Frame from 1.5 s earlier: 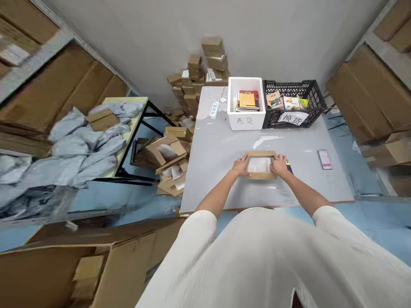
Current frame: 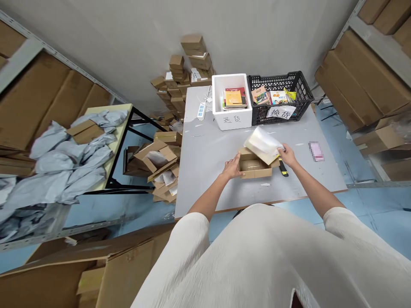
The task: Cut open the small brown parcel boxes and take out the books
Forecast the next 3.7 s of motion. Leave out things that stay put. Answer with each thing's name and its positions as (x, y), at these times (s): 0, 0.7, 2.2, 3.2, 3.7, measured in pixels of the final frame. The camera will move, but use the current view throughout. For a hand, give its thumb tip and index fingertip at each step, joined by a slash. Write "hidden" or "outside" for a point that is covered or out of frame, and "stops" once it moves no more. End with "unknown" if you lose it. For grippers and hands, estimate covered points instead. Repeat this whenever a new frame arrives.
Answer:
small brown cardboard box: (254, 164) (254, 163) (247, 147) (237, 135) (238, 134)
yellow book with blue spine: (263, 146) hidden (288, 159) stops
white foam wrapping sheet: (263, 142) hidden (301, 157) stops
left hand: (245, 175)/(240, 151) (244, 176)/(242, 155) (238, 158)/(238, 156) (241, 154)/(244, 149) (272, 163)/(275, 158)

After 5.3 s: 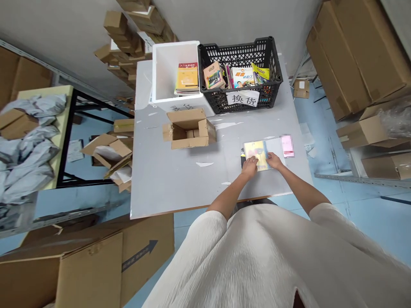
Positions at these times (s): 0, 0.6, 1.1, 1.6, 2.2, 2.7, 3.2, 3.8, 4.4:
yellow book with blue spine: (256, 156) (249, 153) (224, 167) (224, 168) (209, 171) (195, 178) (196, 177) (195, 177) (223, 168)
white foam wrapping sheet: (272, 150) (272, 150) (272, 150) (272, 150) (272, 150) (272, 150) (272, 150) (272, 150) (237, 167)
left hand: (255, 168)/(259, 161) (250, 162)/(251, 158) (222, 166)/(222, 168) (221, 176)/(223, 170) (209, 170)/(213, 171) (187, 180)/(186, 174) (187, 189)/(191, 181) (191, 191)/(194, 180) (197, 184)/(205, 177)
right hand: (266, 160)/(265, 155) (254, 156)/(256, 153) (224, 172)/(223, 171) (234, 172)/(235, 164) (215, 165)/(217, 169) (209, 179)/(208, 178) (212, 182)/(215, 174) (208, 181)/(214, 176) (232, 172)/(238, 168)

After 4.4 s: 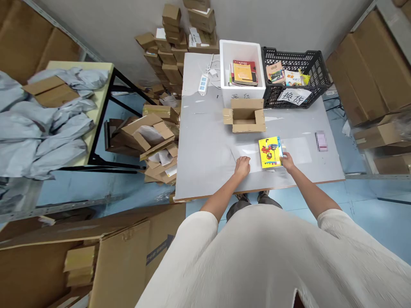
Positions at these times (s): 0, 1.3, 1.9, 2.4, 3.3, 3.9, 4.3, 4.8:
yellow book with blue spine: (271, 152) (280, 154) (263, 154) (262, 157) (267, 155) (261, 157) stops
white foam wrapping sheet: (287, 151) (265, 154) (233, 154) (240, 155) (232, 152) (236, 148) (241, 151) (238, 131)
left hand: (247, 165)/(252, 160) (266, 160)/(267, 158) (235, 156)/(237, 155) (250, 166)/(253, 159) (243, 161)/(246, 160) (239, 158)/(243, 157) (245, 157)/(248, 153) (242, 140)/(244, 135)
right hand: (278, 157)/(282, 154) (288, 157)/(290, 154) (271, 158)/(273, 155) (269, 161)/(271, 158) (275, 160)/(276, 156) (252, 159)/(249, 144) (250, 155)/(247, 153) (250, 138)/(248, 135)

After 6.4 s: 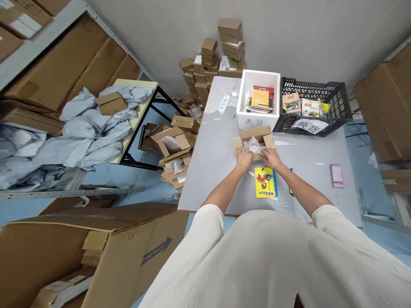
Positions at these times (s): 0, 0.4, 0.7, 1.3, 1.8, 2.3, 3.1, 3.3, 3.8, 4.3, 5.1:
left hand: (249, 156)/(251, 155) (248, 156)/(250, 153) (250, 166)/(255, 161) (257, 194)/(263, 188) (255, 196)/(263, 189) (255, 190)/(260, 183) (253, 201)/(257, 193) (252, 193)/(257, 184) (251, 203)/(255, 190) (253, 199)/(258, 188) (261, 192)/(258, 185)
right hand: (265, 158)/(260, 153) (266, 161)/(260, 155) (269, 169)/(265, 162) (275, 191)/(274, 183) (269, 195)/(270, 182) (268, 197)/(266, 185) (268, 194)/(265, 180) (267, 201)/(264, 188) (266, 196)/(266, 182) (266, 192)/(270, 182) (267, 183)/(267, 185)

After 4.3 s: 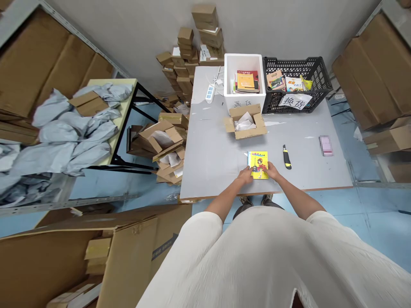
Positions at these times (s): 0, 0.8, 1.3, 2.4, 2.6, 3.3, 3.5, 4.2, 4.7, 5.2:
yellow book with blue spine: (258, 165) (257, 165) (244, 162) (253, 167) (253, 166) (247, 163) (248, 163) (268, 147) (265, 124) (256, 108)
left hand: (251, 178)/(254, 168) (257, 170)/(254, 165) (240, 162)/(240, 159) (248, 167)/(247, 164) (255, 169)/(254, 166) (241, 163)/(239, 164) (242, 163)/(240, 164) (259, 159)/(256, 158) (260, 136)/(257, 137) (249, 115)/(246, 119)
right hand: (262, 169)/(265, 161) (262, 161)/(262, 163) (259, 153)/(256, 152) (258, 168)/(262, 168) (258, 164)/(260, 166) (250, 167)/(253, 165) (250, 167)/(254, 167) (273, 150)/(276, 153) (272, 135)/(273, 134) (263, 115)/(264, 116)

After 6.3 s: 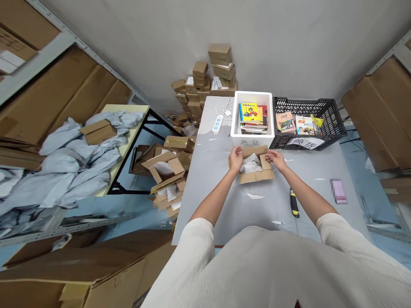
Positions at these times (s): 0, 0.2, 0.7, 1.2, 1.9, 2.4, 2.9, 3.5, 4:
small brown cardboard box: (254, 164) (254, 165) (255, 173) (247, 190) (239, 204) (216, 200) (164, 183) (156, 154) (156, 154)
white foam wrapping sheet: (251, 164) (250, 164) (252, 170) (245, 187) (236, 200) (213, 198) (159, 182) hidden hidden
left hand: (241, 152)/(241, 146) (234, 162)/(228, 155) (243, 174)/(244, 170) (230, 189)/(233, 185) (222, 216)/(222, 207) (197, 215)/(193, 204) (145, 202)/(137, 191) (160, 198)/(156, 186) (166, 219)/(162, 207)
right hand: (266, 154)/(267, 152) (270, 160)/(269, 157) (269, 174)/(267, 168) (266, 196)/(263, 186) (258, 214)/(254, 194) (233, 206)/(232, 192) (182, 190)/(187, 173) (185, 193)/(185, 188) (190, 212)/(188, 207)

